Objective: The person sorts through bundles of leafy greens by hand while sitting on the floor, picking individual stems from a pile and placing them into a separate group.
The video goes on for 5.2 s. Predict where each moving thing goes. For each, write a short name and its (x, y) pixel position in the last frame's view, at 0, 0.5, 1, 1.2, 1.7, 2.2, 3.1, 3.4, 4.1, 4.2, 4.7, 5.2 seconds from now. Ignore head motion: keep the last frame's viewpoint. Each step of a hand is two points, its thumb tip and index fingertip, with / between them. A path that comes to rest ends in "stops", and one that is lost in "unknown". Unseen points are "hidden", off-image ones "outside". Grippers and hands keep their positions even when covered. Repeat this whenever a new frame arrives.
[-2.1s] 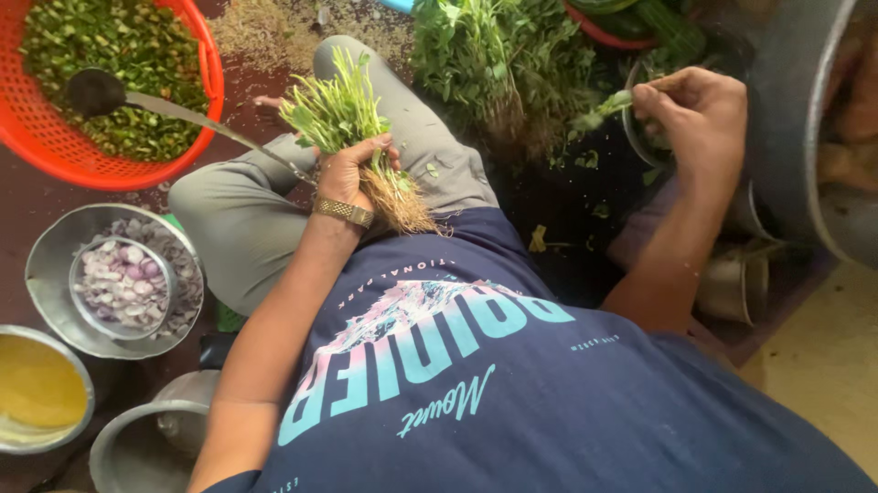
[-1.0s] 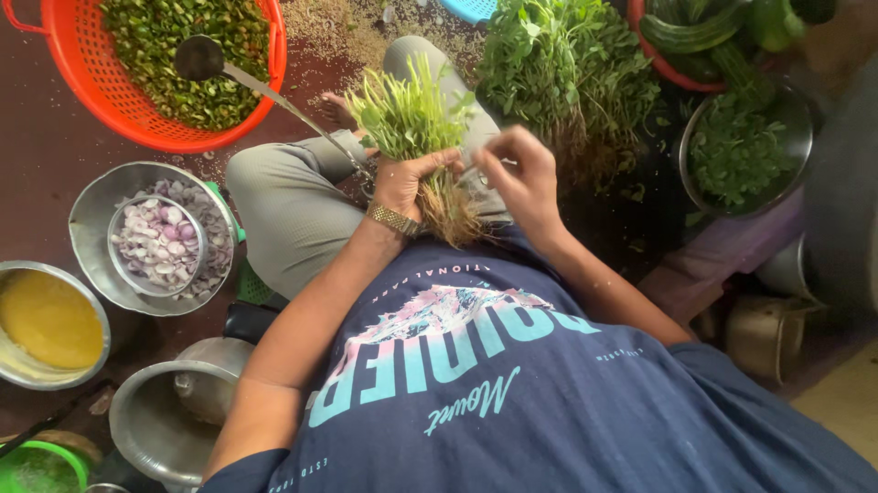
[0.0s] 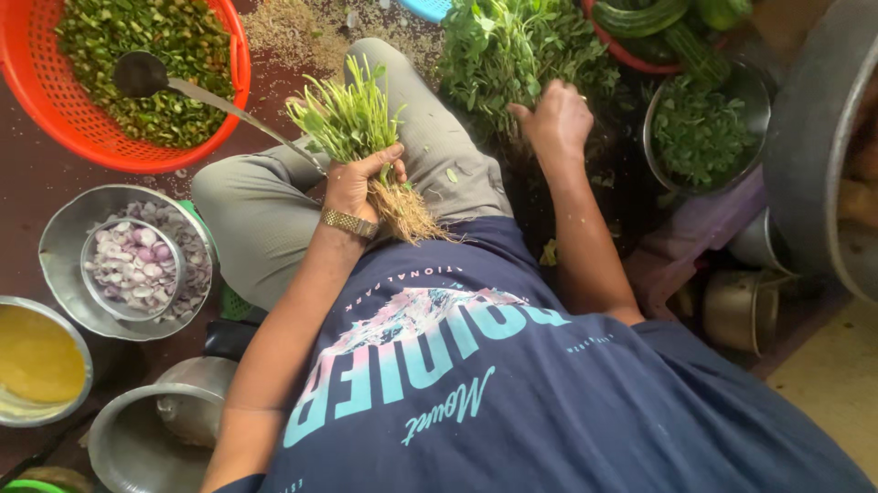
bundle of green stems with roots: (364, 148) (369, 138) (374, 145) (371, 144) (397, 125) (409, 124) (411, 131) (405, 133) (390, 155) (383, 146) (362, 142) (377, 140)
handful of leafy sprigs: hidden hidden hidden (579, 45) (593, 39) (651, 25) (433, 78) (485, 95) (739, 72) (712, 84) hidden hidden
left hand: (396, 151)/(389, 141) (399, 140)/(397, 133) (400, 142)/(402, 141) (398, 145)/(398, 139) (424, 122)/(425, 118) (433, 122)/(437, 116) (448, 142)/(436, 114) (432, 147)/(422, 119) (416, 166)/(414, 143) (406, 150)/(413, 142) (386, 139)/(383, 134) (399, 138)/(404, 138)
right hand: (523, 105)/(546, 101) (608, 80)/(599, 91) (569, 87)/(606, 73) (592, 66)/(602, 63) (594, 68)/(601, 71) (634, 40)/(630, 20) (443, 110)/(458, 86) (453, 120)/(453, 120) (710, 64)/(726, 66) (714, 91)/(752, 79) (561, 107)/(578, 96) (601, 76)/(607, 73)

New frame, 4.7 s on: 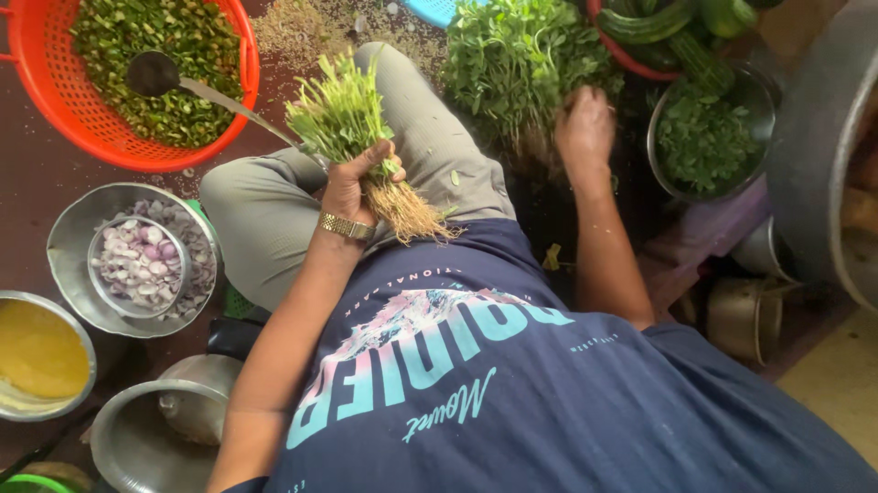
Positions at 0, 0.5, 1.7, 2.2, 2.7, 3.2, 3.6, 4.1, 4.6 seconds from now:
bundle of green stems with roots: (359, 148) (375, 146) (414, 137) (395, 130) (397, 140) (389, 157) (391, 145) stops
handful of leafy sprigs: hidden (576, 47) (436, 86) (394, 75) (398, 77) (386, 96) (398, 83) (389, 99) (466, 83)
left hand: (383, 144)/(380, 140) (396, 144)/(401, 144) (444, 138)/(455, 134) (420, 126)/(429, 118) (425, 141)/(410, 119) (400, 152)/(408, 146) (412, 148)/(410, 140) (407, 149)/(417, 145) (421, 161)/(412, 138)
right hand: (554, 112)/(570, 101) (593, 81)/(598, 77) (457, 136)/(464, 135) (499, 134)/(489, 132) (440, 107)/(440, 103) (523, 188)/(520, 171) (424, 171)/(429, 168) (432, 168)/(433, 160) (429, 144)/(425, 132)

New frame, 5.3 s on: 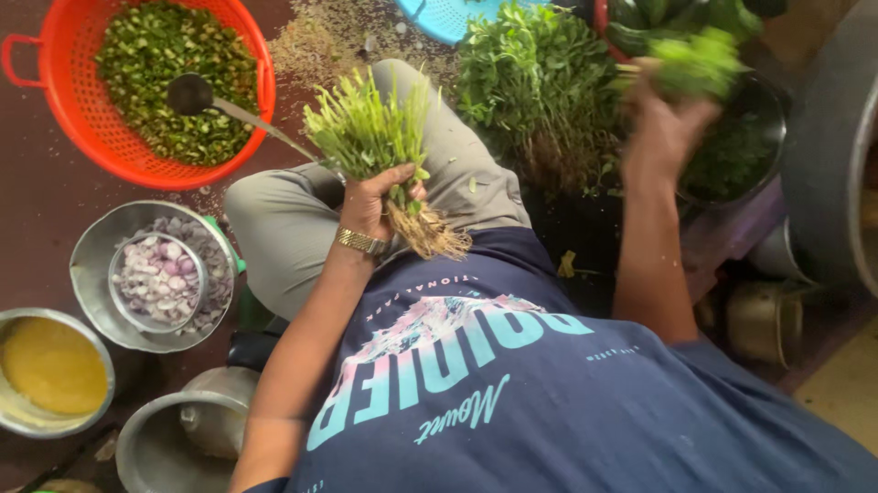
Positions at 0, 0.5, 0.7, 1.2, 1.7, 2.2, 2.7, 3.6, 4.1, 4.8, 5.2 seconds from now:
bundle of green stems with roots: (384, 160) (380, 154) (375, 152) (387, 159) (383, 162) (398, 160) (431, 128) (425, 151) (421, 163) (391, 154) (406, 147)
handful of leafy sprigs: hidden hidden hidden hidden hidden (628, 49) (504, 92) (517, 123) (612, 86) (694, 113) (694, 113)
small leafy sprig: hidden hidden hidden hidden hidden hidden hidden hidden hidden (514, 102) (439, 122)
left hand: (407, 167)/(409, 160) (398, 148)/(406, 155) (395, 149)/(403, 154) (408, 159)/(413, 163) (406, 162)/(411, 164) (419, 155)/(422, 152) (465, 122)/(475, 118) (449, 162)/(455, 159) (450, 186)/(451, 179) (405, 148)/(415, 146) (435, 153)/(426, 132)
right hand: (634, 79)/(643, 76) (565, 125)/(578, 123) (550, 121)/(569, 112) (583, 143)/(584, 131) (544, 127)/(559, 121) (625, 86)/(614, 85) (524, 126)/(514, 129) (476, 140)/(490, 153) (602, 79)/(599, 74) (496, 133)/(500, 148) (447, 174)/(445, 177)

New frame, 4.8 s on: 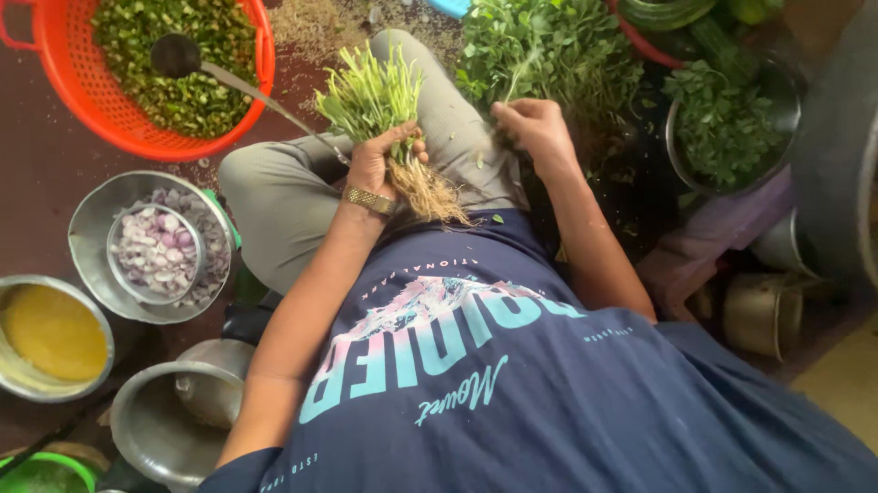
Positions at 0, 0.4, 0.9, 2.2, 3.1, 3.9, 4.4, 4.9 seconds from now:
bundle of green stems with roots: (388, 130) (403, 121) (420, 129) (327, 103) (310, 102) (281, 109) (248, 118) (205, 130)
small leafy sprig: (516, 79) (437, 96) (465, 77) hidden hidden hidden hidden hidden
left hand: (402, 124)/(413, 123) (433, 128)/(425, 107) (444, 150)/(442, 119) (337, 102)/(352, 97) (322, 93)/(332, 83) (296, 106)/(304, 93) (272, 119)/(273, 109) (231, 127)/(227, 107)
right hand: (496, 112)/(500, 128) (445, 150)/(442, 154) (466, 122)/(458, 118) (521, 168)/(514, 153) (574, 207)/(570, 206) (494, 148)/(496, 152) (435, 131)/(433, 125) (415, 47)/(394, 12)

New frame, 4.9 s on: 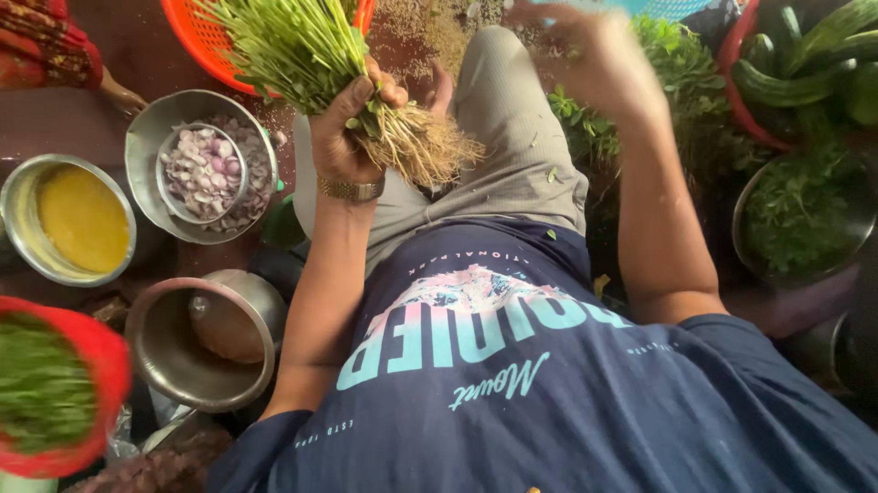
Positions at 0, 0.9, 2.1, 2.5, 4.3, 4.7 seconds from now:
bundle of green stems with roots: (336, 79) (363, 93) (447, 149) (509, 108) (230, 318) (289, 287)
left hand: (362, 84)/(363, 64) (400, 99)/(392, 84) (460, 153)/(492, 123) (510, 138)/(508, 124) (282, 292)/(267, 304) (330, 284)/(315, 287)
right hand: (540, 64)/(532, 27) outside (450, 136)/(433, 119) (596, 134)/(612, 92) unknown

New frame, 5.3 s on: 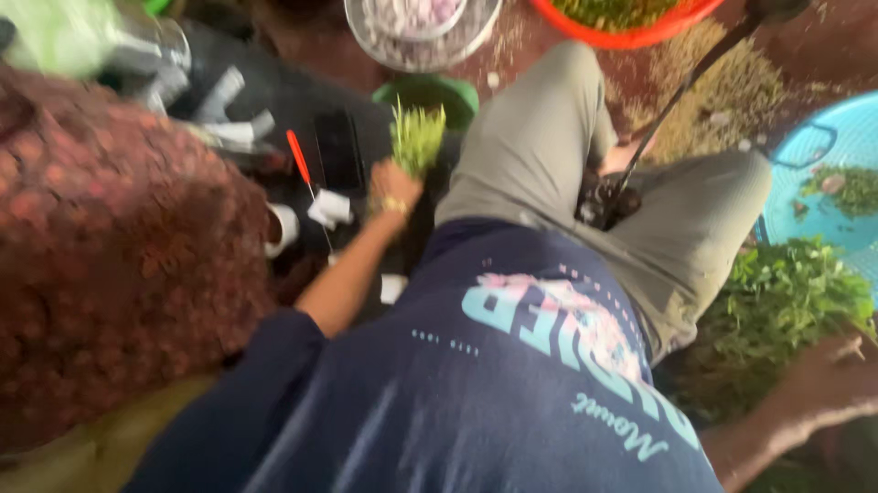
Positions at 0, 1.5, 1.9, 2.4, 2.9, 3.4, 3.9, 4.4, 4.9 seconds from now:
bundle of green stems with roots: (409, 157) (553, 230) (553, 230) hidden hidden hidden hidden hidden hidden
handful of leafy sprigs: hidden hidden hidden (775, 347) (779, 334) (740, 311) (768, 349) (702, 268) (743, 245)
left hand: (414, 176)/(397, 172) (556, 203)/(570, 197) (697, 278)/(705, 283) (687, 275)/(690, 279) (748, 318)/(732, 334) (700, 327)/(693, 331) (712, 331)/(706, 332) (690, 272)/(687, 286) (747, 237)/(739, 260)
right hand: (845, 358)/(839, 343) (771, 390)/(783, 392) (713, 352)/(730, 365) (753, 378)/(731, 372) (734, 368)/(724, 359) (700, 357)/(680, 357) (762, 351)/(753, 348) outside (749, 393)/(793, 393)

